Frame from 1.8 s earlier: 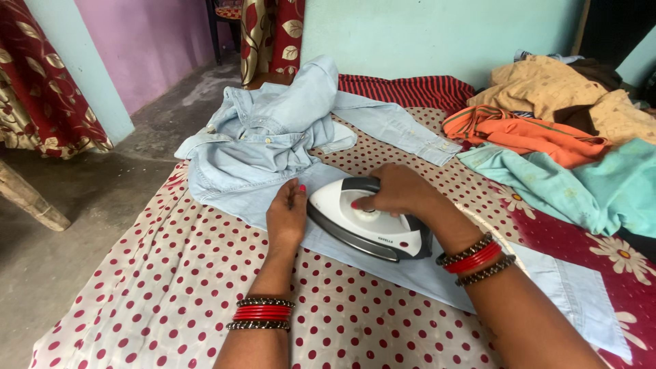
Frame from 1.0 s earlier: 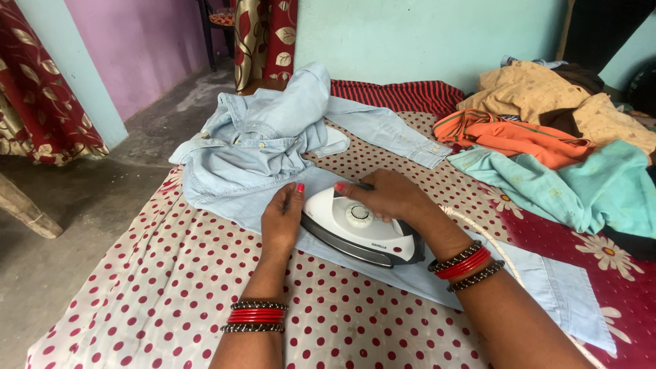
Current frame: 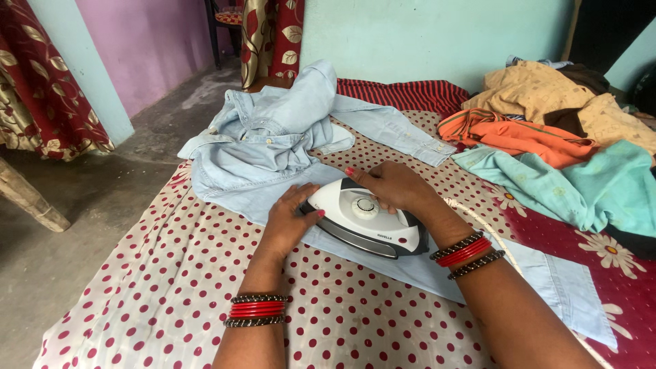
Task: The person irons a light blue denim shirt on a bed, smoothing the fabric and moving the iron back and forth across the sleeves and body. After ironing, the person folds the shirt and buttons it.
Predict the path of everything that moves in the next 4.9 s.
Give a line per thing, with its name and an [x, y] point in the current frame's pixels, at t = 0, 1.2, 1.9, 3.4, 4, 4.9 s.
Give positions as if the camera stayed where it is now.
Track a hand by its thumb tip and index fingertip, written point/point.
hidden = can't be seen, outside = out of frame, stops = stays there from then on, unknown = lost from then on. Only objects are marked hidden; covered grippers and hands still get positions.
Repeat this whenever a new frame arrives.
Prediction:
white and grey electric iron: [365, 219] [365, 219] [365, 220] [372, 251] [441, 237] [409, 213]
left hand: [322, 214]/[317, 186] [320, 207]/[317, 187] [317, 199]/[316, 189] [292, 194]/[299, 183] [322, 203]/[331, 191] [319, 205]/[329, 198]
right hand: [349, 171]/[375, 201] [348, 171]/[376, 202] [348, 171]/[377, 203] [357, 235]/[377, 229] [423, 213]/[450, 219] [395, 188]/[423, 193]

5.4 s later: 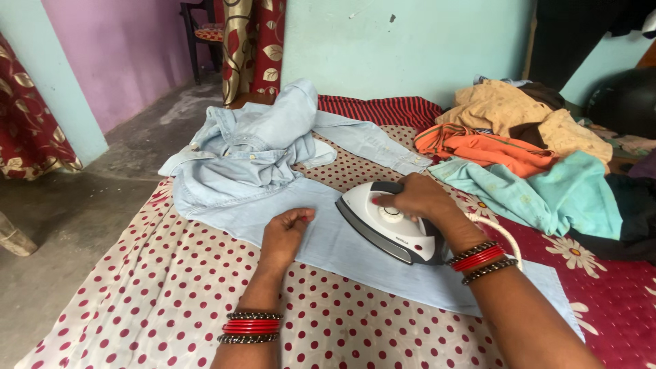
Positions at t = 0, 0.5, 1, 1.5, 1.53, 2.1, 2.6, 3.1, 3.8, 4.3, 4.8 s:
white and grey electric iron: [390, 223] [389, 222] [385, 219] [360, 205] [359, 204] [340, 208] [327, 225] [352, 278] [523, 279] [452, 246] [431, 237]
left hand: [303, 221]/[312, 212] [302, 220]/[312, 212] [303, 220]/[313, 213] [288, 213]/[279, 192] [287, 213]/[277, 191] [251, 206]/[233, 194] [243, 206]/[229, 197] [256, 202]/[254, 190] [343, 237]/[347, 227] [339, 235]/[345, 224] [336, 232]/[340, 217]
right hand: [374, 202]/[399, 208] [375, 200]/[399, 207] [371, 197]/[392, 200] [347, 186]/[371, 189] [345, 184]/[369, 188] [325, 191]/[349, 195] [314, 211]/[333, 206] [344, 266]/[360, 252] [510, 259]/[520, 249] [444, 226]/[457, 222] [423, 222]/[439, 223]

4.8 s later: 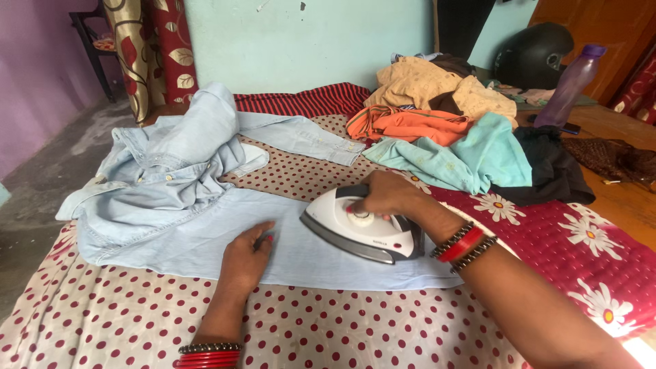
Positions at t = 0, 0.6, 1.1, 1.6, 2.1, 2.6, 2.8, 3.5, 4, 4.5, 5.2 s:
white and grey electric iron: [361, 224] [363, 255] [372, 228] [425, 224] [484, 228] [487, 240] [491, 252] [474, 223] [473, 250] [412, 228] [319, 208]
left hand: [268, 239]/[270, 223] [264, 240]/[269, 223] [264, 241]/[272, 226] [267, 240]/[276, 227] [266, 242]/[274, 230] [269, 241]/[276, 231] [269, 241]/[277, 231] [269, 243]/[278, 232] [255, 242]/[262, 233] [244, 239]/[250, 228] [241, 237]/[229, 220]
right hand: [349, 212]/[367, 209] [356, 242]/[367, 228] [365, 215]/[376, 205] [416, 213]/[423, 198] [484, 209]/[501, 210] [481, 219]/[498, 226] [488, 230]/[505, 230] [472, 204]/[494, 216] [466, 235]/[474, 229] [406, 216]/[411, 206] [308, 196]/[319, 186]

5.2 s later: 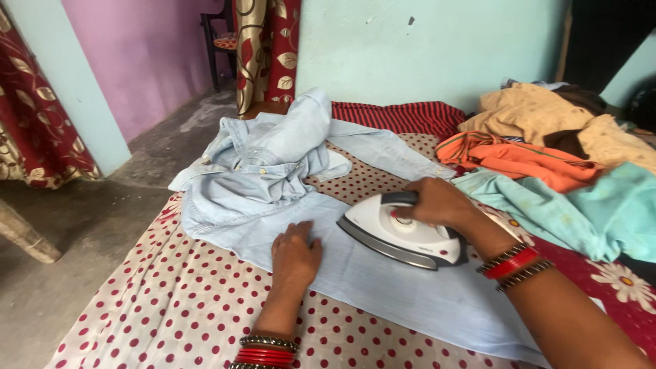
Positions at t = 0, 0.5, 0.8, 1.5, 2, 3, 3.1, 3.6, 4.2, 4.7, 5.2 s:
white and grey electric iron: [402, 231] [359, 215] [327, 232] [278, 241] [255, 239] [413, 257] [406, 258] [348, 281] [363, 225] [369, 264] [552, 318]
left hand: [317, 241]/[308, 222] [281, 229]/[276, 213] [215, 222]/[184, 212] [178, 228]/[158, 222] [136, 243]/[124, 236] [296, 221]/[296, 209] [292, 220]/[293, 212] [265, 216]/[273, 209] [264, 218]/[271, 209] [286, 223]/[289, 217] [313, 241]/[316, 230]
right hand: [394, 216]/[405, 207] [350, 202]/[359, 195] [315, 221]/[330, 215] [262, 230]/[281, 221] [243, 231]/[260, 223] [398, 236]/[414, 234] [393, 238]/[408, 236] [341, 265]/[354, 253] [358, 209]/[373, 203] [362, 251]/[376, 242] [531, 296]/[544, 284]

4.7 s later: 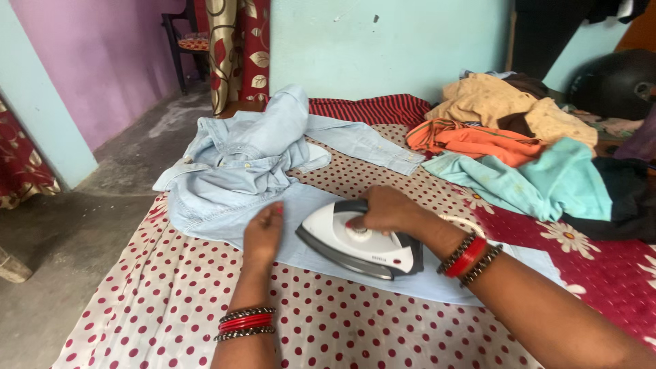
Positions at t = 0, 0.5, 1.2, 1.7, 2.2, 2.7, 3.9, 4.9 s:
white and grey electric iron: [358, 240] [520, 267] [456, 237] [442, 239] [520, 252] [622, 266] hidden hidden
light blue denim shirt: [264, 179] [264, 179] [264, 179] [264, 179] [264, 179] [264, 179] [272, 182] [338, 201]
left hand: [279, 211]/[280, 206] [306, 225]/[307, 216] [341, 239]/[341, 225] [338, 238]/[340, 225] [335, 231]/[340, 223] [337, 233]/[341, 225] [219, 214]/[181, 229] [378, 299]/[393, 285]
right hand: [351, 228]/[363, 220] [494, 249]/[505, 239] [446, 222]/[455, 214] [428, 229]/[444, 228] [513, 223]/[502, 226] [643, 249]/[624, 259] [390, 228]/[394, 218] [332, 166]/[329, 156]

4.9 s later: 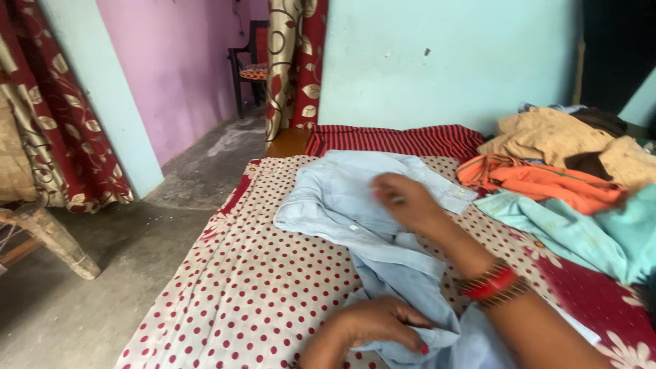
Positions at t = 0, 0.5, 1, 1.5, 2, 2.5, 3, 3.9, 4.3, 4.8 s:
light blue denim shirt: [379, 236] [364, 192] [446, 246] [428, 250] [410, 243] [406, 243] [397, 240] [367, 262] [364, 262] [388, 218]
left hand: [421, 352]/[437, 337] [409, 361]/[425, 347] [366, 293]/[378, 281] [307, 264]/[308, 253] [273, 280]/[264, 260] [279, 247]/[270, 244] [273, 181]/[266, 162] [232, 261]/[227, 248] [228, 263]/[225, 249] [244, 198]/[246, 180]
right hand: [376, 200]/[372, 189] [309, 192]/[293, 180] [611, 223]/[609, 225] [568, 273]/[541, 254] [526, 280]/[506, 260] [494, 265]/[487, 243] [497, 263]/[482, 251] [484, 330]/[470, 304] [442, 327]/[427, 301] [581, 163]/[573, 154]

